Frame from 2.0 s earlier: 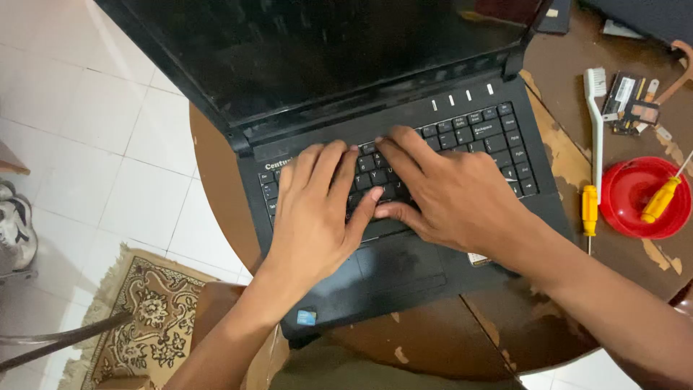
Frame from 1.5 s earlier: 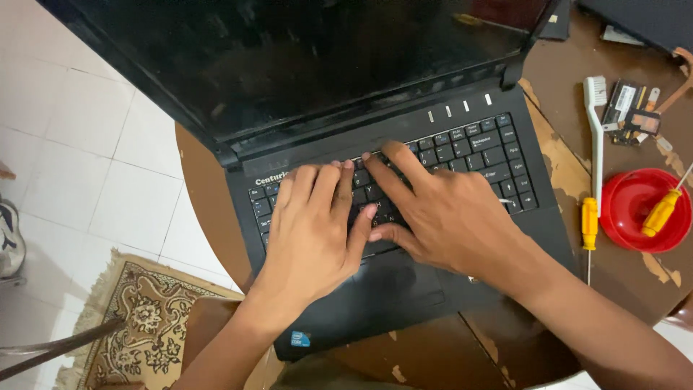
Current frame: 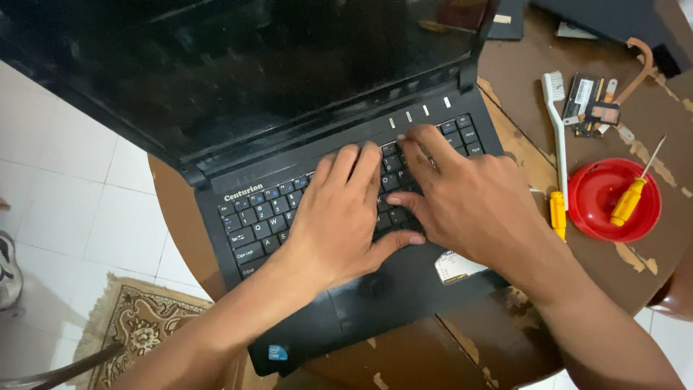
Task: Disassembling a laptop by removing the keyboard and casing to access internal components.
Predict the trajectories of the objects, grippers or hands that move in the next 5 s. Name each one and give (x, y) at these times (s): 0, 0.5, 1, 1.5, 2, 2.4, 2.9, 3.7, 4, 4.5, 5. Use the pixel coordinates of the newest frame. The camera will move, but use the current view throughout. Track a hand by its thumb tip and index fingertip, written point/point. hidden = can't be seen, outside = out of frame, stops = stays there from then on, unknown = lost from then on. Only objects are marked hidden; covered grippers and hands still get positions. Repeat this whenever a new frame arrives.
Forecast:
silver metal tweezers: (535, 191) (516, 185) hidden hidden hidden hidden hidden (414, 111) (412, 117) (388, 132) (397, 114)
left hand: (426, 238)/(373, 164) (425, 259)/(372, 169) (421, 240)/(364, 154) (390, 243)/(340, 167) (409, 258)/(350, 156) (410, 302)/(350, 160) (411, 295)/(351, 160) (413, 294)/(349, 158) (412, 295)/(349, 159) (414, 287)/(351, 163) (418, 280)/(356, 166)
right hand: (389, 201)/(413, 143) (388, 193)/(400, 152) (427, 168)/(429, 137) (397, 169)/(394, 145) (372, 182)/(377, 146) (364, 190)/(373, 146) (408, 160)/(389, 135) (399, 114)/(397, 130) (395, 123)/(394, 128) (390, 128)/(376, 140) (387, 123)/(383, 129)

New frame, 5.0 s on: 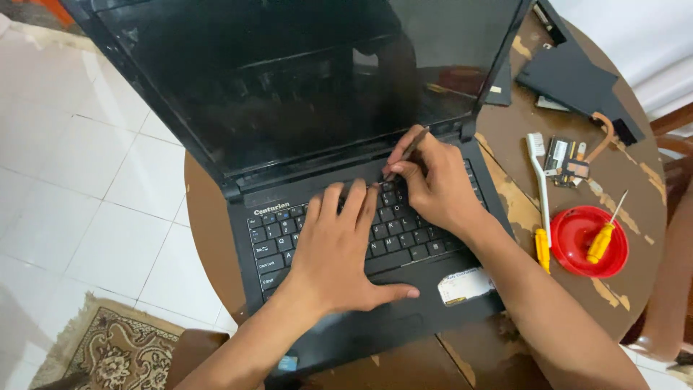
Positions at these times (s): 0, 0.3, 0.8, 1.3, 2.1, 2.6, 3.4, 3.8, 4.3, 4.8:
silver metal tweezers: (408, 152) (407, 155) (410, 154) (417, 160) (421, 167) (413, 180) (411, 152) (417, 158) (411, 158) (407, 155)
left hand: (420, 293)/(370, 192) (417, 293)/(371, 193) (418, 292)/(367, 194) (417, 292)/(364, 189) (416, 293)/(363, 189) (416, 291)/(364, 188) (416, 292)/(353, 214) (416, 294)/(361, 197) (412, 288)/(361, 190) (412, 286)/(356, 213)
right hand: (399, 158)/(396, 162) (400, 158)/(399, 167) (407, 158)/(395, 164) (400, 161)/(397, 172) (386, 167)/(404, 174) (387, 171)/(401, 187) (389, 159)/(399, 161) (388, 158)/(395, 171) (395, 159)/(394, 179) (404, 163)/(395, 167)

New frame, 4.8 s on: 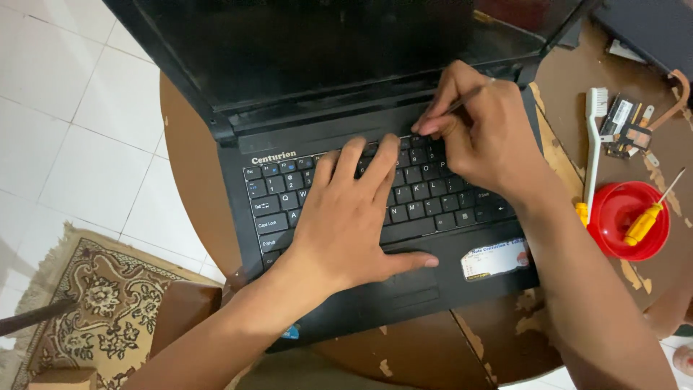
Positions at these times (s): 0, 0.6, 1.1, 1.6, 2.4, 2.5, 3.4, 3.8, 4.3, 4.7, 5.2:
silver metal tweezers: (457, 104) (489, 87) (506, 188) (435, 266) (455, 138) (455, 108) (434, 106) (438, 99) (525, 122) (478, 109) (462, 110)
left hand: (439, 264)/(377, 171) (441, 266)/(402, 140) (401, 285)/(422, 154) (368, 350)/(295, 228) (377, 309)/(297, 200) (356, 274)/(273, 191) (338, 259)/(255, 176) (333, 257)/(252, 176) (358, 251)/(294, 185) (437, 234)/(387, 155) (436, 226)/(388, 150)
right hand: (449, 115)/(438, 119) (450, 99)/(462, 99) (468, 197)/(474, 202) (397, 322)/(408, 219) (422, 149)/(475, 174) (410, 129)/(476, 152) (389, 138)/(446, 145) (399, 143)/(455, 138) (595, 98)/(502, 115) (447, 113)/(447, 118) (448, 120)/(435, 127)

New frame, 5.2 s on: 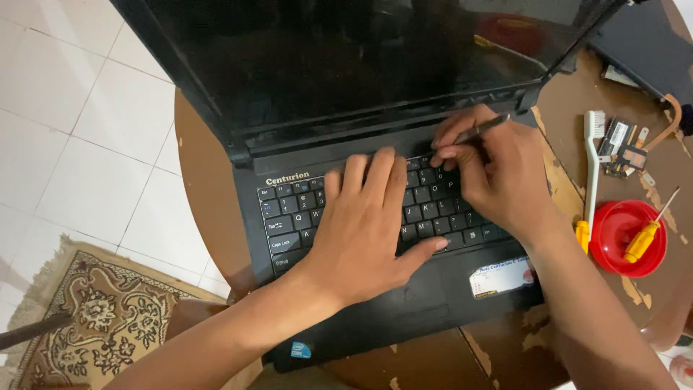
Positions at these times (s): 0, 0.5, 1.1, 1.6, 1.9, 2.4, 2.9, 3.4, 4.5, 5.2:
silver metal tweezers: (472, 131) (474, 141) (432, 178) (434, 213) (430, 216) (425, 219) (426, 222) stops
yellow-handled screwdriver: (650, 231) (650, 231) (650, 231) (650, 231) (650, 231) (592, 180) (511, 108) (485, 141) (490, 155) (469, 150)
left hand: (448, 242)/(400, 168) (449, 244)/(402, 166) (448, 239)/(415, 165) (425, 217)/(429, 200) (422, 223)/(423, 203) (423, 234)/(418, 209) (427, 265)/(409, 212) (430, 262)/(410, 211) (434, 274)/(408, 218) (432, 275)/(409, 220)
right hand: (458, 141)/(446, 147) (452, 142)/(448, 151) (432, 202)/(435, 176) (651, 186)/(662, 193) (644, 204)/(666, 224) outside/(678, 181) (505, 107)/(491, 107) (479, 131)/(462, 142) (487, 141)/(473, 157) (492, 156)/(452, 154)

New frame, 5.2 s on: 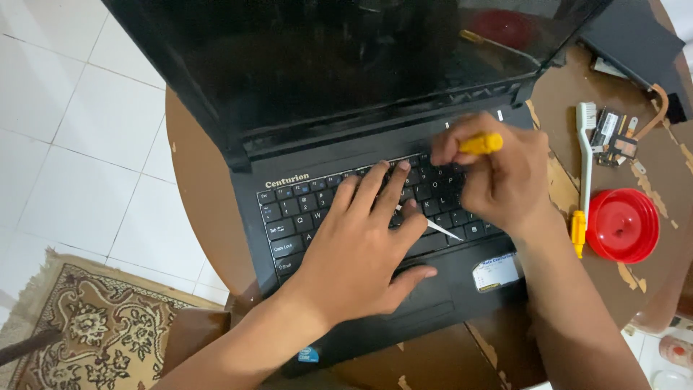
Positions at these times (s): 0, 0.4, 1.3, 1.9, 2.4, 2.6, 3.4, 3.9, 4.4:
silver metal tweezers: (430, 223) (430, 226) (430, 224) (428, 224) (428, 223) (423, 222) (418, 202) (420, 209) (411, 217)
yellow-handled screwdriver: (468, 146) (451, 111) (476, 126) (475, 130) (470, 114) (558, 121) (571, 119) (533, 133) (595, 159)
left hand: (435, 273)/(410, 219) (435, 275)/(410, 221) (441, 298)/(413, 219) (440, 297)/(407, 219) (443, 296)/(410, 218) (438, 263)/(405, 213) (428, 277)/(410, 184) (418, 284)/(418, 187) (354, 311)/(305, 208)
right hand: (491, 152)/(451, 152) (471, 132)/(438, 132) (470, 127)/(455, 133) (483, 130)/(459, 144) (465, 116)/(451, 130) (558, 125)/(541, 107) (568, 125)/(550, 119) (532, 140)/(511, 141) (580, 167)/(584, 149)

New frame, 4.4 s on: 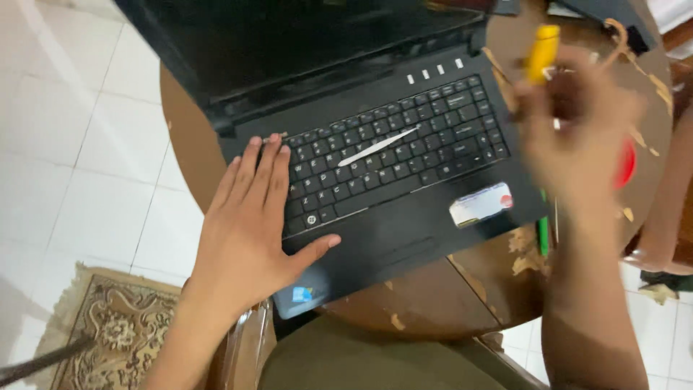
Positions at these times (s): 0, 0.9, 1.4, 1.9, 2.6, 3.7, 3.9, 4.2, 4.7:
silver metal tweezers: (378, 146) (378, 150) (363, 145) (258, 177) (296, 203) (319, 95) stops
yellow-handled screwdriver: (538, 71) (615, 130) (606, 133) stops
left hand: (337, 239)/(282, 147) (363, 188)/(347, 164) (343, 150)/(342, 157) (283, 195)/(259, 186) (297, 189)/(275, 208) (305, 225)/(274, 182) (312, 248)/(269, 197) (307, 248)/(279, 199) (309, 249)/(279, 199)
right hand: (529, 84)/(528, 65) (610, 123)/(618, 114) (606, 127)/(616, 118) (353, 263)/(353, 208) (359, 274)/(357, 205) (455, 192)/(476, 151) (458, 185)/(480, 149) (455, 173)/(472, 123) (470, 170)/(475, 141)

